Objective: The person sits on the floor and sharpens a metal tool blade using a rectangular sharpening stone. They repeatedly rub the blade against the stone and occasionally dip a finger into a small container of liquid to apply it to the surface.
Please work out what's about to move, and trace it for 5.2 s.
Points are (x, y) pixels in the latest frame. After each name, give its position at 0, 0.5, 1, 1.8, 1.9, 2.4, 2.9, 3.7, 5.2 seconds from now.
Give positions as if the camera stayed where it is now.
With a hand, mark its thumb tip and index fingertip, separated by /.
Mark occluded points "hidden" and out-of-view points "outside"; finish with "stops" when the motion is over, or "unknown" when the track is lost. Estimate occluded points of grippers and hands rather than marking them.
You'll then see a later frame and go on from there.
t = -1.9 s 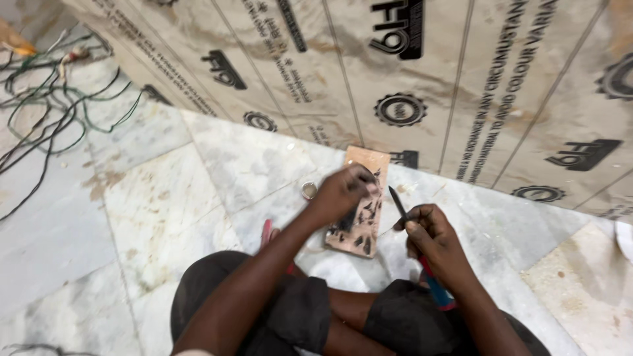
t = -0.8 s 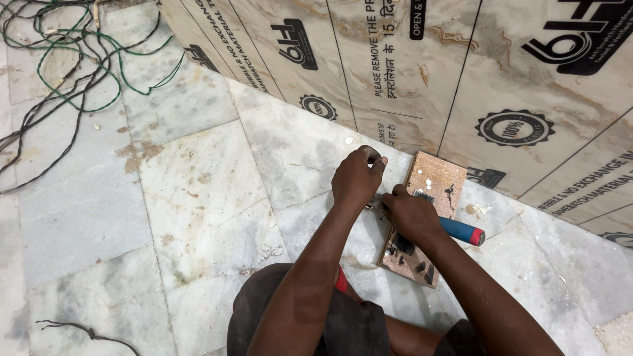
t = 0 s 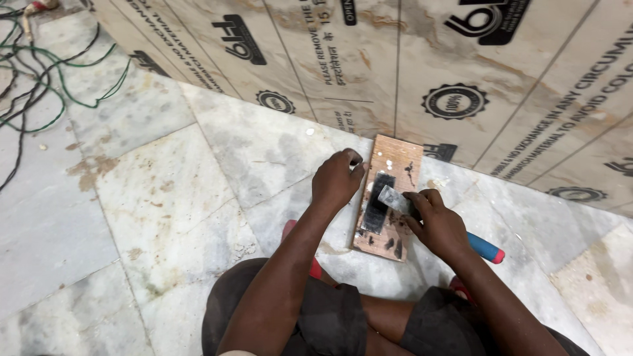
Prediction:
chisel with blue and red handle: (440, 226) (439, 239) (441, 237) (446, 231) (445, 231) (440, 219) (436, 218) (435, 242) (433, 249)
left hand: (367, 166)/(359, 164) (359, 214)/(358, 208) (361, 207)/(357, 195) (374, 252)/(389, 220) (376, 255)/(387, 219) (364, 239)/(378, 201) (364, 238)/(376, 200) (360, 262)/(376, 219) (356, 261)/(373, 225)
right hand: (407, 220)/(410, 196) (403, 231)/(409, 208) (408, 226)/(407, 208) (396, 226)/(390, 208) (394, 226)/(389, 208) (395, 206)/(390, 188) (396, 212)/(388, 193) (384, 220)/(388, 217) (389, 236)/(382, 214)

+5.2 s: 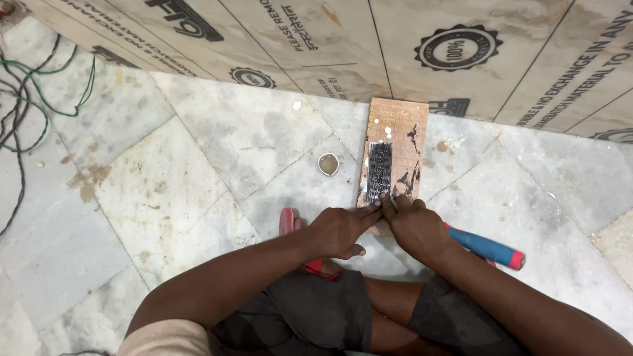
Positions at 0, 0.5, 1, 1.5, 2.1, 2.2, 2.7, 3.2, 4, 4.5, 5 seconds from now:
chisel with blue and red handle: (449, 232) (455, 226) (446, 228) (452, 229) (450, 199) (453, 188) (453, 182) (453, 184) (455, 227) (456, 213) (457, 197)
left hand: (361, 254)/(378, 210) (363, 247)/(379, 207) (361, 248)/(376, 205) (365, 244)/(379, 203) (369, 218)/(383, 173) (375, 216)/(388, 167) (376, 211)/(388, 164) (376, 215)/(385, 165) (374, 257)/(387, 201) (372, 241)/(384, 190) (373, 228)/(390, 171)
right hand: (397, 221)/(388, 196) (400, 216)/(389, 193) (394, 216)/(384, 194) (397, 216)/(388, 189) (399, 190)/(392, 164) (403, 177)/(396, 153) (402, 173)/(397, 154) (402, 173)/(394, 152) (404, 222)/(392, 186) (407, 202)/(399, 176) (411, 192)/(400, 163)

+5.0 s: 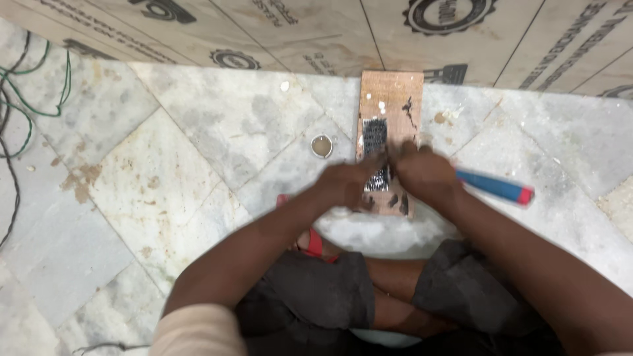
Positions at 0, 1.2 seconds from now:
left hand: (372, 211)/(385, 152) (371, 217)/(379, 164)

